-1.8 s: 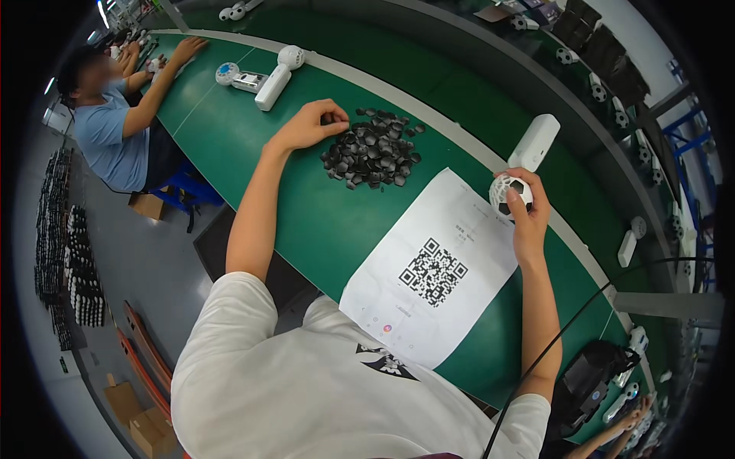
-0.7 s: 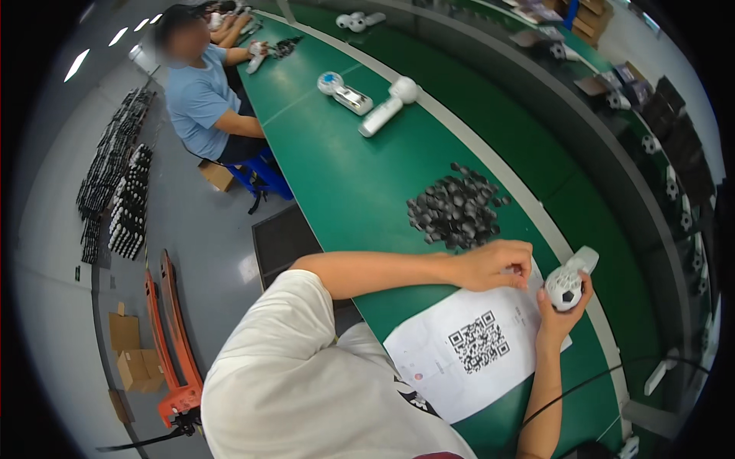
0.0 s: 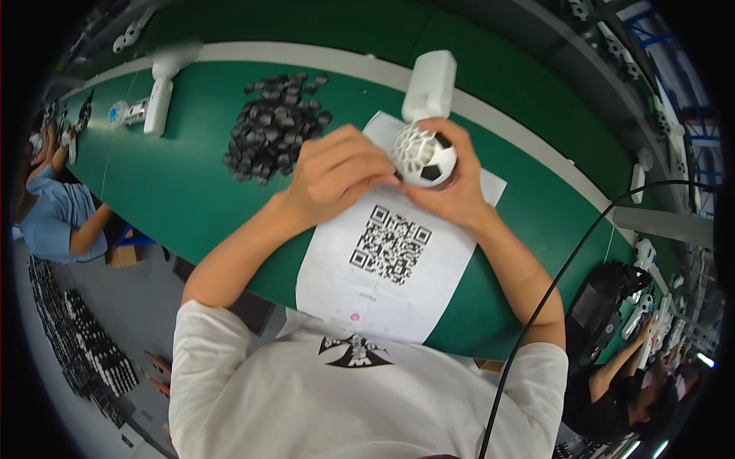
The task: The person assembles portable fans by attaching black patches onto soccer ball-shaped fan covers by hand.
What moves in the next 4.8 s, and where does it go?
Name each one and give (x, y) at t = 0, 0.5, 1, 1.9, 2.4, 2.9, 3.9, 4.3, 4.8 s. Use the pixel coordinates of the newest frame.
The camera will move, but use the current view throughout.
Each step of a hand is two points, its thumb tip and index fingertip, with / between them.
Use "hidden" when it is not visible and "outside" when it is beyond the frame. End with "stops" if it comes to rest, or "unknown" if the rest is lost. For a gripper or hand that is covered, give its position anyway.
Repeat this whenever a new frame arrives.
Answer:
white soccer-ball handheld fan: (426, 129) (418, 89) (421, 131) (463, 140) (531, 180) (520, 177) (510, 173) (337, 201) (573, 97)
black pentagon patch: hidden hidden hidden hidden (376, 154) (408, 182) (398, 181) (401, 192) hidden
left hand: (390, 173)/(386, 162) (398, 189)/(389, 152) (313, 87)/(314, 75) (337, 117)/(324, 115) (382, 163)/(365, 147) (412, 190)/(404, 173) (410, 193)/(405, 123) (410, 201)/(402, 134) (369, 166)/(370, 138)
right hand: (400, 181)/(421, 120) (386, 198)/(414, 135) (391, 198)/(404, 141) (508, 124)/(421, 119) (481, 160)/(392, 130) (470, 157)/(402, 140) (429, 186)/(394, 134) (396, 212)/(407, 132) (519, 85)/(539, 86)

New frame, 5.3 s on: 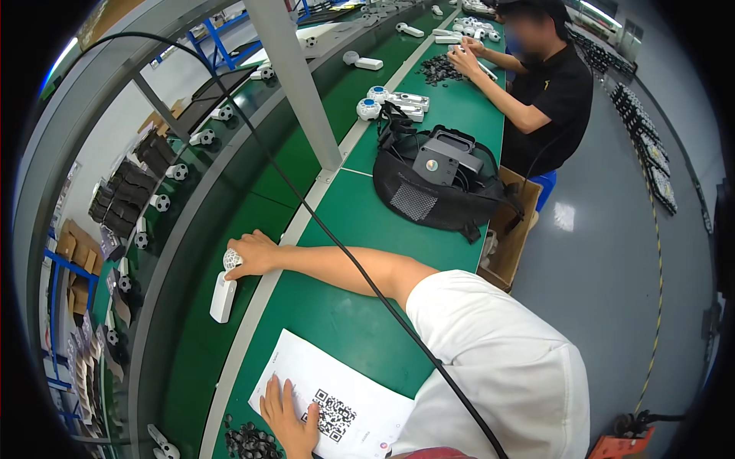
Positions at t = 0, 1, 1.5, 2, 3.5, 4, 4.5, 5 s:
white soccer-ball handheld fan: (227, 281) (277, 189) stops
white soccer-ball handheld fan: (163, 443) (163, 443) (163, 443) (163, 443) (163, 443) (163, 443) (163, 443) (179, 361)
paper sheet with QR code: (327, 411) (327, 411) (327, 411) (327, 411) (327, 411) (328, 404) (325, 388) (309, 401)
dark gray power bank: hidden hidden hidden hidden (371, 238) (354, 237) stops
small black box with cables: hidden hidden hidden hidden (509, 263) (426, 217) (440, 251) (440, 251)

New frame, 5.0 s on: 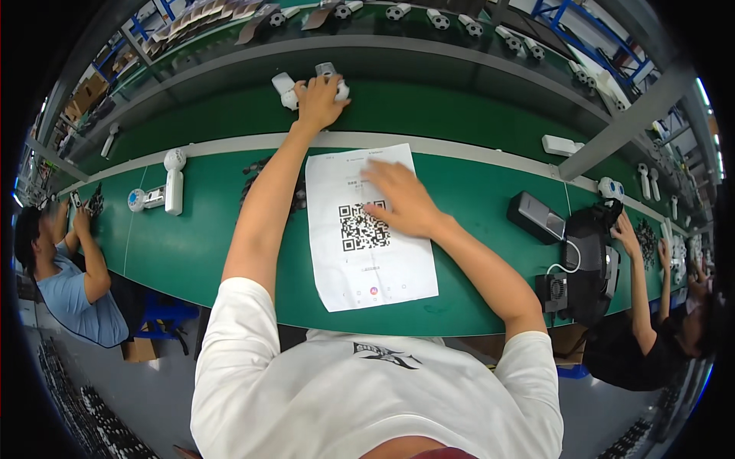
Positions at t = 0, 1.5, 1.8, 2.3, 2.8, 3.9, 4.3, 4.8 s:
white soccer-ball handheld fan: (331, 81) (404, 170) (404, 170) (404, 170) (404, 170) (409, 174) (422, 164) (428, 143)
pair of white soccer-ball fans: (648, 245) (648, 245) (582, 263) (595, 264) (587, 177) (159, 198) (165, 193) (165, 193)
black pentagon patch: hidden hidden hidden hidden hidden hidden (281, 146) (368, 200)
left hand: (348, 98)/(340, 75) (330, 217)/(316, 216) (328, 210)/(316, 211) (342, 214)/(331, 210) (269, 222)/(260, 219) (179, 193)/(177, 195) (282, 147)/(274, 158) (375, 204)/(357, 205)
right hand: (372, 207)/(370, 170) (542, 260)/(578, 214) (566, 283)/(585, 254) (585, 278)/(592, 257) (570, 215)/(593, 169) (412, 157)/(417, 133) (423, 145)/(432, 131) (442, 135)/(446, 122)

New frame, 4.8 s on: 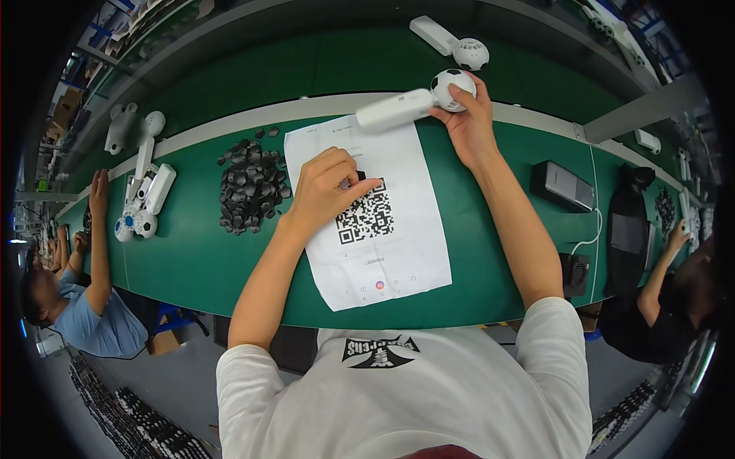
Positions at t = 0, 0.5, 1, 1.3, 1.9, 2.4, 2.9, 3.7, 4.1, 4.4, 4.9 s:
white soccer-ball handheld fan: (427, 100) (396, 109) (376, 137) (380, 140) (355, 155) (357, 156) (367, 151) (409, 141) (407, 149) (404, 146) (409, 133)
black pentagon patch: (361, 176) (361, 171) (370, 182) (379, 181) (367, 190) (371, 189) (373, 186) (377, 181) (379, 183) (382, 178) (399, 164)
left hand: (370, 179)/(348, 184) (365, 177)/(353, 172) (365, 189)/(360, 180) (367, 188)/(368, 179) (354, 191)/(358, 185) (359, 190)/(359, 185) (362, 177)/(365, 164) (373, 188)/(366, 182) (380, 188)/(369, 186) (383, 182)/(363, 183) (264, 127)/(259, 124)
right hand: (444, 90)/(448, 72) (407, 129)/(395, 114) (377, 194)/(385, 109) (379, 194)/(383, 115) (371, 202)/(363, 175) (372, 201)/(366, 177) (378, 194)/(373, 164) (379, 186)/(377, 134) (375, 195)/(375, 146) (377, 194)/(379, 136) (390, 168)/(383, 128)

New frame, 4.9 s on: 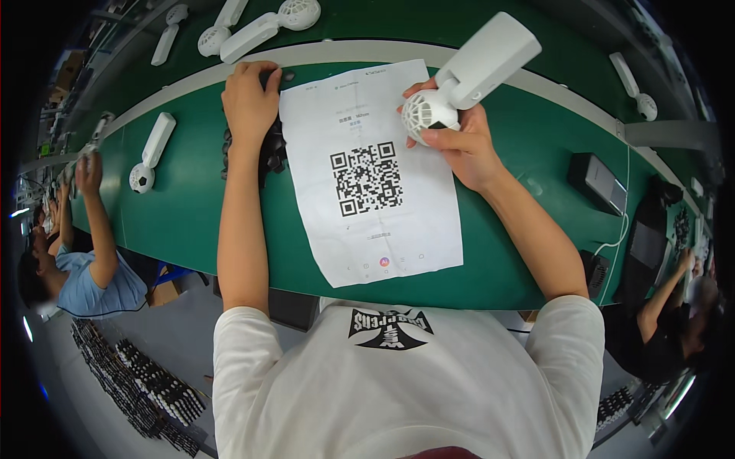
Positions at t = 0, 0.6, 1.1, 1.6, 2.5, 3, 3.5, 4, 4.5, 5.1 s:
white soccer-ball handheld fan: (451, 94) (449, 85) (434, 98) (420, 109) (447, 88) (437, 93) (430, 102) (424, 107) (427, 103) (391, 157)
white soccer-ball handheld fan: (269, 28) (269, 28) (269, 28) (269, 28) (269, 28) (269, 28) (269, 28) (269, 28) (269, 28) (514, 40)
black pentagon patch: (435, 127) (440, 95) (421, 113) (409, 140) hidden hidden hidden hidden hidden hidden
black pentagon patch: hidden (365, 106) (404, 140) (386, 155) hidden hidden hidden hidden hidden hidden
black pentagon patch: hidden hidden hidden hidden (381, 123) (407, 146) (409, 143) (399, 142) (403, 145) hidden
left hand: (280, 70)/(274, 67) (359, 113)/(358, 96) (398, 145)/(396, 135) (371, 128)/(364, 114) (377, 125)/(372, 115) (398, 153)/(391, 141) (410, 148)/(398, 138) (399, 147)/(388, 131) (405, 154)/(392, 132) (515, 68)/(513, 29)
right hand: (426, 131)/(421, 84) (424, 111)/(441, 59) (402, 154)/(403, 99) (392, 171)/(390, 134) (423, 121)/(427, 87) (422, 148)/(423, 83) (413, 161)/(428, 83) (411, 166)/(420, 94) (403, 163)/(415, 97) (384, 191)/(377, 138)

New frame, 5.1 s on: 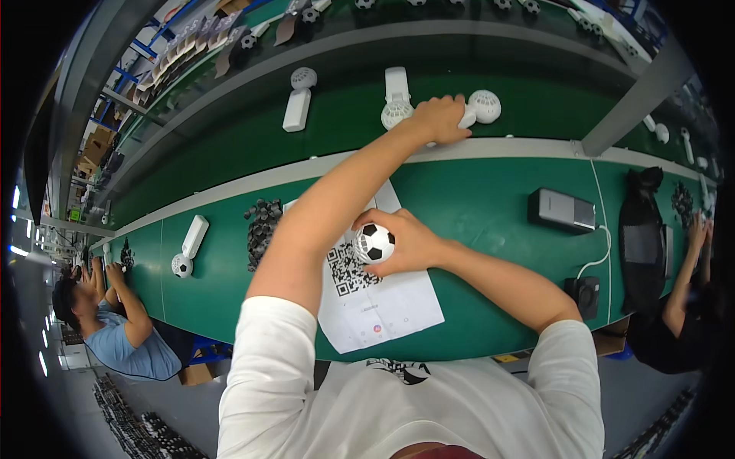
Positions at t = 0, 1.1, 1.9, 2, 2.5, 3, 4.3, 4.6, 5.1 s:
white soccer-ball handheld fan: (373, 242) (405, 176) (390, 192) (389, 194) (394, 193) (393, 195) (398, 203) (416, 166) (417, 158)
white soccer-ball handheld fan: (466, 112) (171, 236) stops
left hand: (470, 139)/(461, 103) (191, 219)/(167, 216) (388, 236)/(381, 230) (390, 239)/(380, 232) (375, 235)/(377, 232) (390, 248)/(380, 239) (259, 186)/(255, 181) (264, 201)/(259, 197) (287, 198)/(280, 209)
right hand: (373, 269)/(360, 230) (397, 207)/(404, 164) (401, 229)/(394, 176) (399, 233)/(393, 177) (400, 230)/(395, 177) (401, 233)/(395, 178) (396, 245)/(398, 188) (445, 169)/(415, 154) (460, 139)/(415, 147)

